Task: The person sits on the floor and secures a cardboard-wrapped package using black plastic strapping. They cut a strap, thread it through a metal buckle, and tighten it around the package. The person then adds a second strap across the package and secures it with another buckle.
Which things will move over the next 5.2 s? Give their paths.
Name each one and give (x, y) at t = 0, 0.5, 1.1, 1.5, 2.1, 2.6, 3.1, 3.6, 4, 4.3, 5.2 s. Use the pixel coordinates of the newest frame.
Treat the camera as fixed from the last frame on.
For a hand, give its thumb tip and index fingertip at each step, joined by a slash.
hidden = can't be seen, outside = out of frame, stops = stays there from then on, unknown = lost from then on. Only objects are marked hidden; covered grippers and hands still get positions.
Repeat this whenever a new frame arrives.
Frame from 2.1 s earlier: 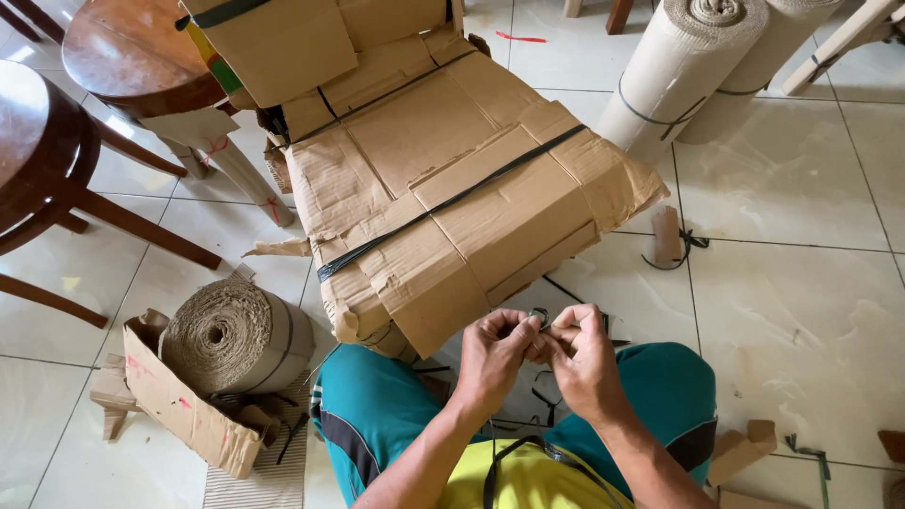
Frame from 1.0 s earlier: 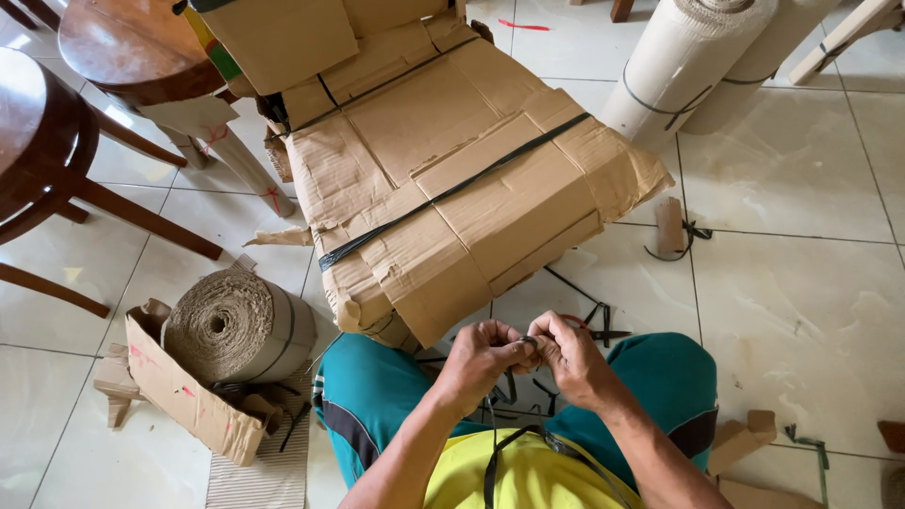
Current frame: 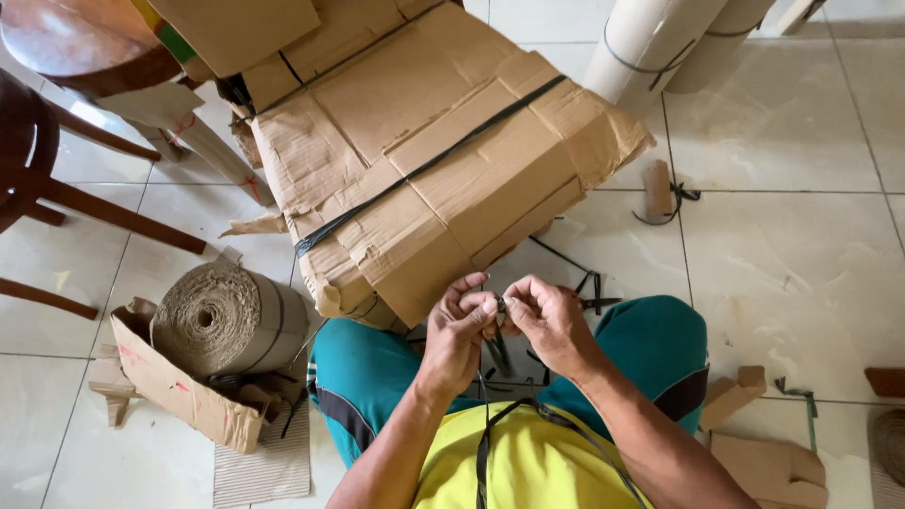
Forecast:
black plastic strap: (501, 304) (504, 302) (508, 308) (525, 356) (482, 276) (489, 268) (485, 264) (500, 264) (494, 270) (497, 273) (504, 264)
left hand: (497, 303)/(481, 277) (503, 299)/(484, 276) (508, 311)/(512, 323) (517, 353)/(506, 371) (483, 264)/(487, 264) (501, 280)/(499, 284) (501, 274)/(493, 284) (501, 278)/(500, 275) (501, 274)/(502, 282) (494, 281)/(500, 283) (500, 282)/(503, 281)
right hand: (504, 301)/(497, 306) (516, 294)/(513, 292) (513, 300)/(500, 271) (529, 343)/(545, 353) (495, 320)/(479, 315) (487, 308)/(494, 307) (490, 305)/(498, 304) (503, 290)/(500, 310) (502, 286)/(497, 298) (513, 291)/(501, 294) (509, 291)/(509, 297)

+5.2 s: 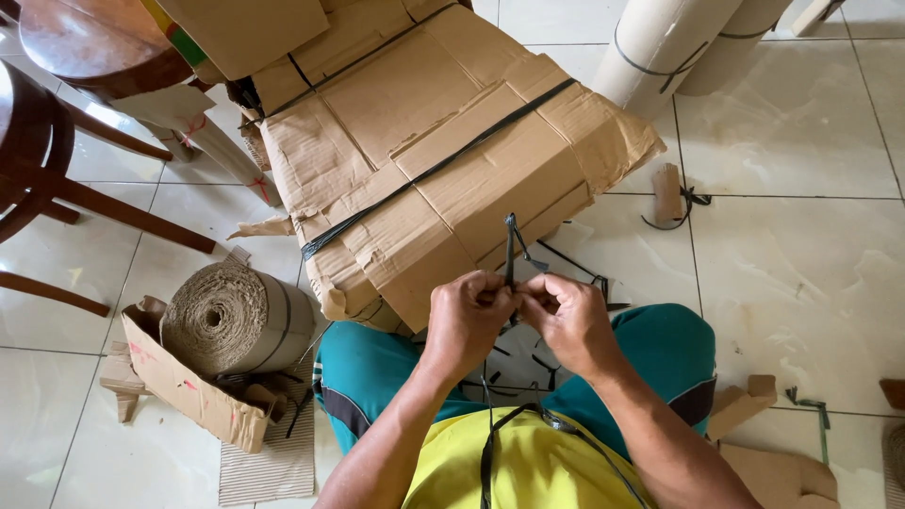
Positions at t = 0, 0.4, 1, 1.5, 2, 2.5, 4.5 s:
black plastic strap: (509, 269) (505, 272) (506, 275) (517, 274) (507, 262) (539, 245) (283, 256)
left hand: (505, 286)/(508, 285) (504, 290)/(512, 290) (508, 292)/(515, 294) (500, 286)/(508, 268) (503, 282)/(504, 280) (388, 238)/(391, 238) (294, 166)/(302, 177)
right hand: (514, 295)/(514, 302) (522, 290)/(518, 302) (515, 289)/(517, 284) (514, 289)/(510, 280) (522, 284)/(526, 284) (690, 238)/(687, 246) (782, 20)/outside

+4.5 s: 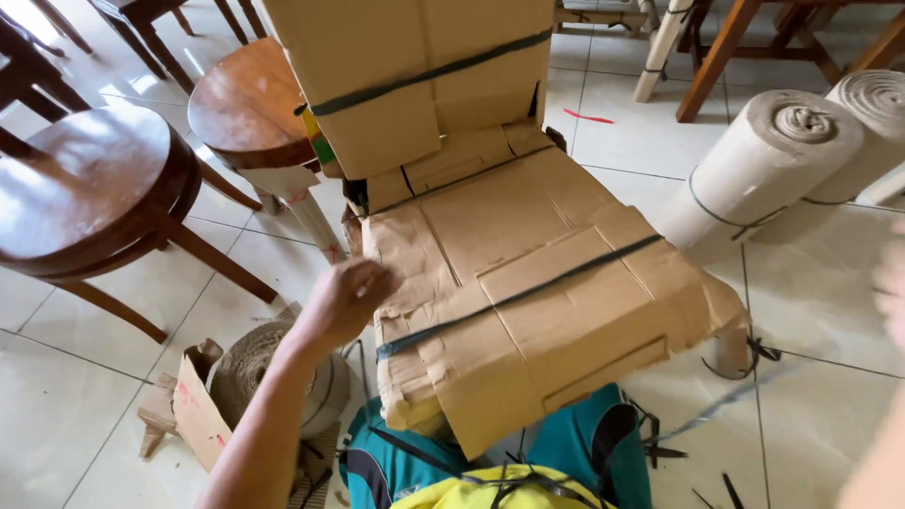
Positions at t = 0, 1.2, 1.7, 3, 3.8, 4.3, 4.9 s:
black plastic strap: (362, 361) (470, 161) (472, 137) (470, 141) (459, 145) (504, 210) (447, 133)
left hand: (393, 279)/(395, 287) (455, 164)/(449, 149) (461, 148)/(462, 149) (469, 138)/(468, 143) (441, 122)/(452, 158) (460, 160)/(459, 157) (428, 155)/(434, 149)
right hand: (892, 247)/(887, 225) (492, 163)/(476, 145) (473, 173)/(461, 164) (460, 148)/(459, 152) (473, 151)/(468, 155) (471, 161)/(470, 163) (455, 134)/(456, 137)

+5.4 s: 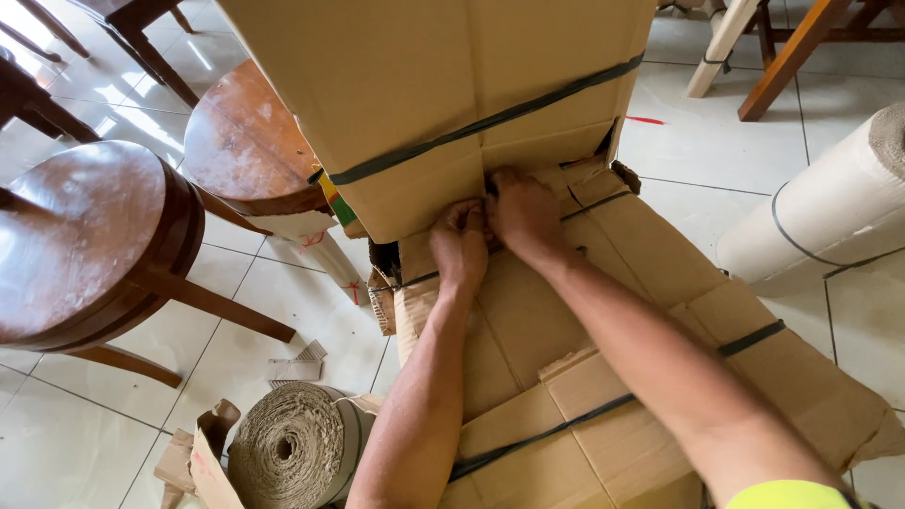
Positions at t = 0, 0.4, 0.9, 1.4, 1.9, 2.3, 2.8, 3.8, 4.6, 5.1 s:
cardboard-wrapped chair: (537, 297) (537, 297) (537, 297) (537, 280) (543, 284) (537, 268) (500, 300) (528, 331) (585, 397) (564, 386)
black plastic strap: (491, 187) (494, 195) (597, 327) (665, 459) (665, 459) (665, 459) (665, 459) (665, 459) (665, 459) (450, 462)
left hand: (473, 210)/(480, 203) (474, 210)/(483, 202) (480, 210)/(489, 205) (504, 444)/(478, 392) (459, 459)/(450, 448) (388, 373)/(359, 350) (351, 426)/(308, 396) outside (543, 337)/(521, 320) (525, 309)/(516, 318)
right hand: (490, 191)/(497, 187) (509, 202)/(512, 199) (603, 210)/(599, 175) (781, 345)/(768, 351) (786, 375)/(777, 378) (729, 431)/(733, 436) outside (718, 251)/(761, 230) (722, 497)/(821, 480) (713, 493)/(817, 480)

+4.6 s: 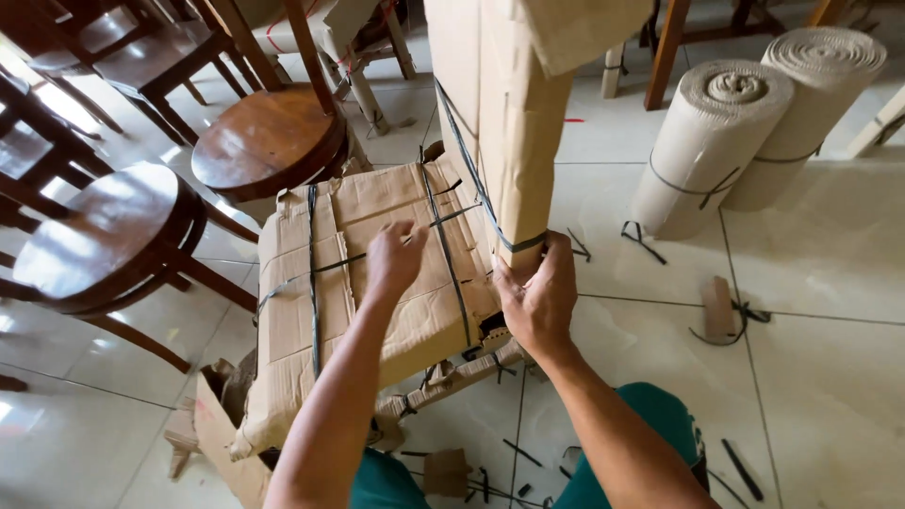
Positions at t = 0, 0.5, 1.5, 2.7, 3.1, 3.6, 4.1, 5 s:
black plastic strap: (339, 264) (326, 252) (253, 260) (248, 258) (244, 248) (231, 264) (224, 257) (285, 259)
left hand: (429, 228)/(419, 225) (419, 215)/(418, 227) (324, 266)/(326, 274) (312, 263)/(323, 261) (309, 264)/(305, 254) (296, 263)/(278, 264) (303, 261)/(316, 267) (301, 268)/(302, 279)
right hand: (500, 261)/(542, 231) (488, 254)/(533, 227) (339, 297)/(333, 278) (318, 258)/(304, 252) (332, 221)/(335, 229) (312, 250)/(302, 238) (315, 270)/(287, 233) (438, 196)/(443, 190)

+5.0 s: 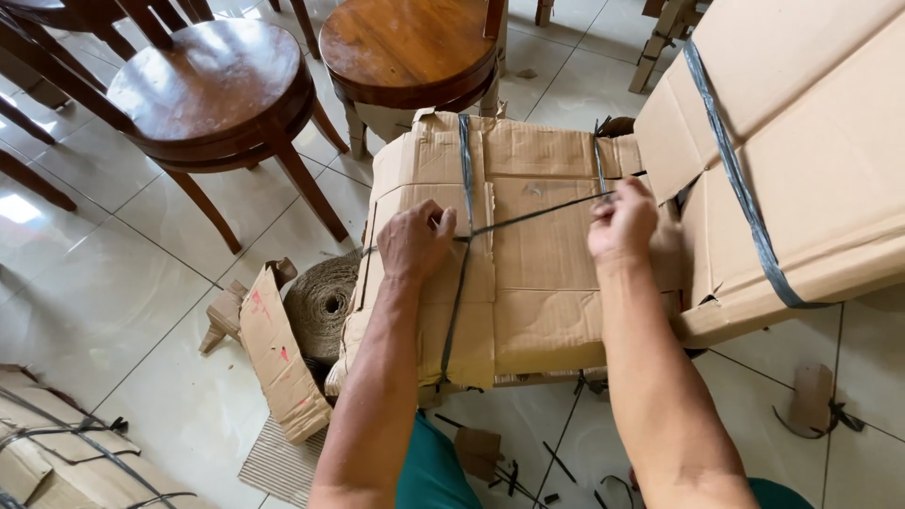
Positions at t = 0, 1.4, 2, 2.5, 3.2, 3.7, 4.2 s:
black plastic strap: (516, 219) (500, 242) (479, 242) (484, 244) (486, 243) (504, 236) (493, 237)
left hand: (451, 213)/(442, 224) (600, 210)/(600, 215) (598, 233)/(597, 229) (612, 224)/(599, 231) (607, 204)/(598, 212) (616, 218)/(613, 216) (614, 200)/(612, 209)
right hand: (619, 185)/(630, 182) (622, 232)/(618, 222) (617, 218)/(626, 204) (618, 220)/(628, 199) (657, 196)/(641, 198) (649, 200)/(622, 209) (640, 210)/(632, 210)

